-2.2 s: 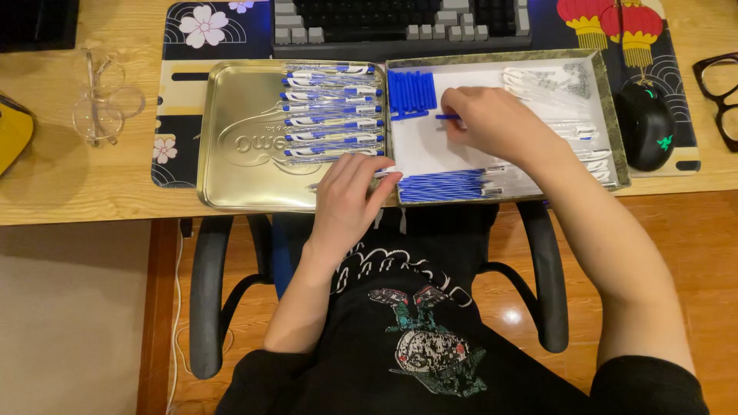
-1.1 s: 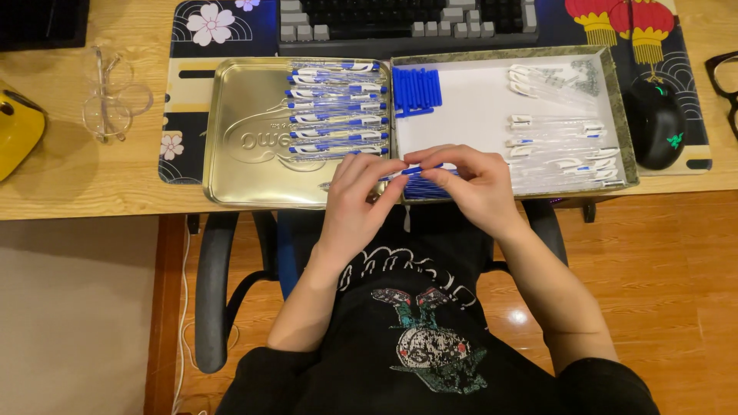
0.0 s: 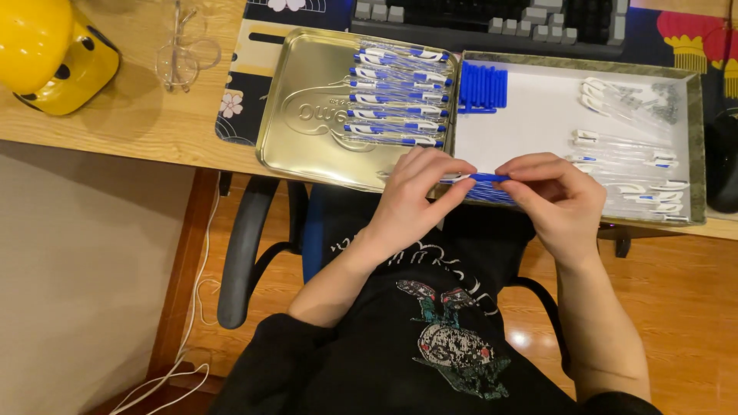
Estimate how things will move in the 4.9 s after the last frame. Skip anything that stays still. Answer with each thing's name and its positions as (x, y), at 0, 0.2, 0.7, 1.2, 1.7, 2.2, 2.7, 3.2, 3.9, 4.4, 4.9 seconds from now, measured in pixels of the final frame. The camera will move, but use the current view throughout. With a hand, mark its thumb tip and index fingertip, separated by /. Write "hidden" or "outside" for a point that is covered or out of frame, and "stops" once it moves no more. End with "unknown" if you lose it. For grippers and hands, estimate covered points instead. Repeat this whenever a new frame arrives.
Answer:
clear pen with white clip: (427, 178) (450, 192) (455, 194) (382, 150) (377, 151) (384, 147) stops
blue pen plunger: (488, 178) (498, 200) (427, 167) (351, 132) hidden hidden hidden hidden hidden hidden hidden
clear pen with white clip: hidden hidden hidden hidden hidden (620, 110) (542, 161) (502, 166) (487, 174) (482, 174) (470, 170)
left hand: (470, 182)/(473, 170) (494, 203)/(496, 191) (492, 206)/(502, 186) (370, 145)/(368, 130) (362, 157)/(362, 144) (376, 150)/(378, 144) (512, 183)/(525, 148) (477, 176)/(497, 156) (482, 186)/(491, 162) (481, 179)/(492, 168) (471, 173)/(482, 162)
right hand: (499, 185)/(511, 177) (500, 206)/(509, 196) (539, 227)/(530, 194) (569, 216)/(552, 200) (696, 127)/(667, 127) (626, 123)/(627, 120) (526, 173)/(522, 158) (650, 95)/(653, 100) (667, 90)/(674, 90) (531, 185)/(515, 170) (531, 184)/(512, 162)

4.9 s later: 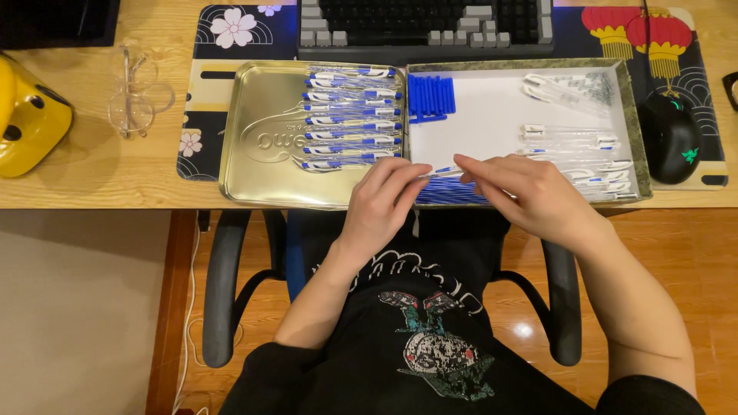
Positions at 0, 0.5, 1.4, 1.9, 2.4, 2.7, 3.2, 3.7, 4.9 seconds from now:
clear pen with white clip: (421, 176) (432, 183) (405, 169) (403, 177) (397, 183) (432, 183) (429, 180) (388, 163) (392, 171)
thin blue ink refill: hidden hidden hidden (449, 172) (549, 101) (553, 150) (511, 167) (416, 145) hidden
left hand: (423, 179)/(430, 167) (433, 187)/(437, 176) (410, 175)/(408, 160) (416, 180)/(412, 172) (426, 190)/(425, 157) (451, 189)/(459, 173) (440, 187)/(459, 168) (397, 169)/(404, 146) (406, 172)/(412, 151)
right hand: (478, 182)/(457, 164) (480, 194)/(450, 164) (465, 181)/(461, 175) (470, 171)/(461, 170) (519, 139)/(523, 131) (500, 163)/(506, 160) (464, 179)/(468, 172) (450, 139)/(448, 101) (488, 115)/(489, 114)

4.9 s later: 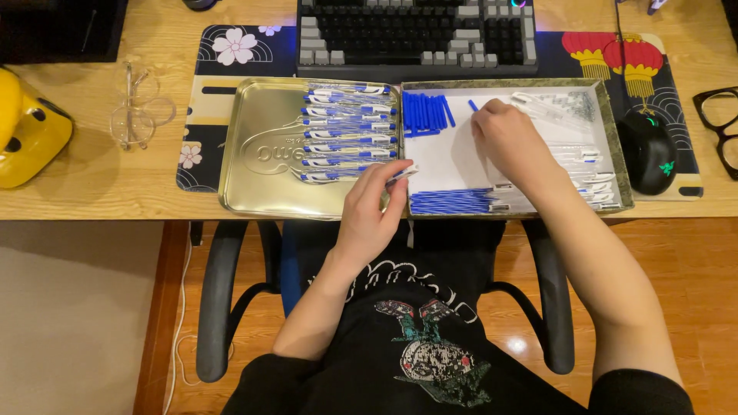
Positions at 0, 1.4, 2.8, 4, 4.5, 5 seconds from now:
clear pen with white clip: (391, 180) (391, 196) (393, 198) (295, 192) (352, 189) (345, 183)
blue pen plunger: (475, 108) (436, 191) hidden (258, 182) hidden hidden
left hand: (404, 180)/(410, 160) (428, 195)/(429, 187) (436, 198)/(432, 185) (274, 188)/(291, 178) (375, 201)/(374, 185) (367, 191)/(369, 181)
right hand: (479, 129)/(480, 128) (450, 194)/(443, 190) (444, 230)/(432, 181) (506, 206)/(490, 200) (515, 207)/(499, 202) (569, 172)/(556, 161)

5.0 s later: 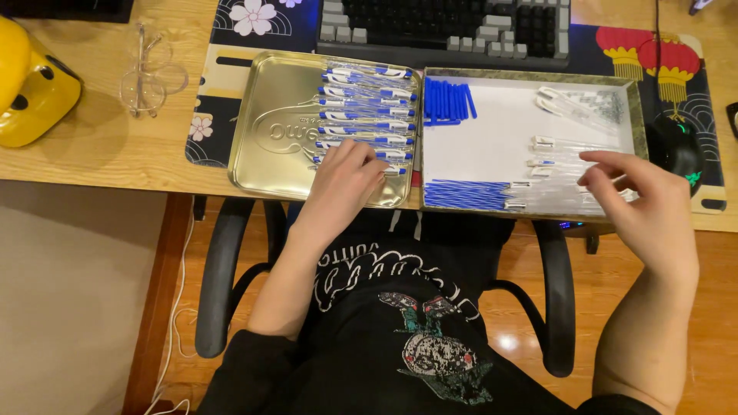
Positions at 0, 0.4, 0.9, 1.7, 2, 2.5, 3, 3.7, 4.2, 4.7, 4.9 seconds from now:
clear pen barrel with white clip: hidden hidden (562, 169) (472, 208) (476, 212) (476, 212) (466, 205) (448, 188) (446, 182) (429, 169) (431, 145)
left hand: (382, 178)/(384, 168) (386, 181)/(389, 168) (405, 183)/(403, 171) (476, 218)/(490, 198) (479, 222)/(494, 204) (478, 221)/(492, 205) (472, 214)/(481, 195) (452, 195)/(451, 184) (451, 189)/(451, 174) (447, 169)/(448, 153) (444, 152)/(447, 136)
right hand: (597, 174)/(583, 161) (538, 174)/(533, 150) (540, 169)/(539, 161) (570, 110)/(575, 89) (587, 108)/(597, 117) (604, 109)/(619, 121) (565, 117)/(550, 108) (487, 185)/(480, 180) (477, 172)/(472, 158) (463, 190)/(466, 187) (484, 167)/(479, 162)

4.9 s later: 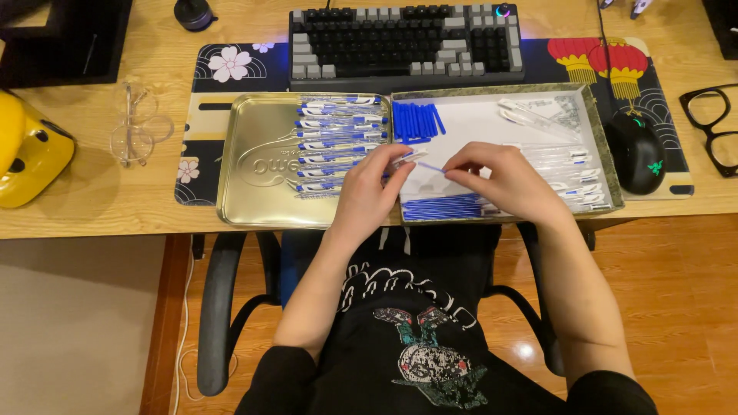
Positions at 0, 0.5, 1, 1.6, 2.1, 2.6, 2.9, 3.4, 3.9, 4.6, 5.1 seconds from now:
clear pen barrel with white clip: (399, 161) (399, 161) (399, 161) (400, 163) (398, 169) (389, 195) (388, 200) (387, 204) (386, 203) (382, 206) (387, 212)
thin blue ink refill: (441, 171) (469, 148) (465, 140) hidden hidden hidden hidden hidden hidden hidden hidden
black computer mouse: (637, 151) (637, 151) (637, 151) (637, 151) (631, 143) (640, 144) (646, 144) (655, 143) (669, 132) (646, 132) (658, 126)
left hand: (412, 167)/(412, 152) (417, 159)/(431, 141) (419, 159)/(421, 153) (423, 159)/(423, 149) (422, 167)/(422, 157) (428, 187)/(425, 179) (431, 194)/(427, 184) (432, 196)/(427, 188) (428, 197)/(424, 188) (426, 207)/(420, 199) (427, 211)/(424, 201)
right hand: (451, 177)/(446, 173) (477, 135)/(494, 99) (490, 127)/(516, 122) (651, 115)/(647, 111) (627, 155)/(645, 124) (635, 152)/(654, 128) (634, 153)/(661, 124) (643, 149)/(668, 124) (656, 141)/(682, 115) (639, 141)/(658, 115) (644, 134)/(667, 109)

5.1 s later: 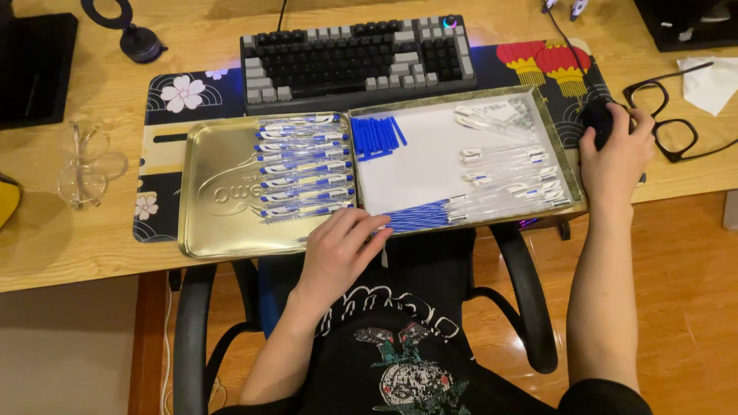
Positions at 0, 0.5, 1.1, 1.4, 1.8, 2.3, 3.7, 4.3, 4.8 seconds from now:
black computer mouse: (600, 124) (596, 129) (595, 142) stops
right hand: (592, 131)/(609, 106) (591, 133)/(606, 109) (613, 125)/(608, 114) (435, 206)/(429, 195) (426, 215)/(426, 208) (429, 215)/(432, 208) (520, 107)/(509, 104) (410, 147)/(408, 144) (418, 159)/(421, 152)

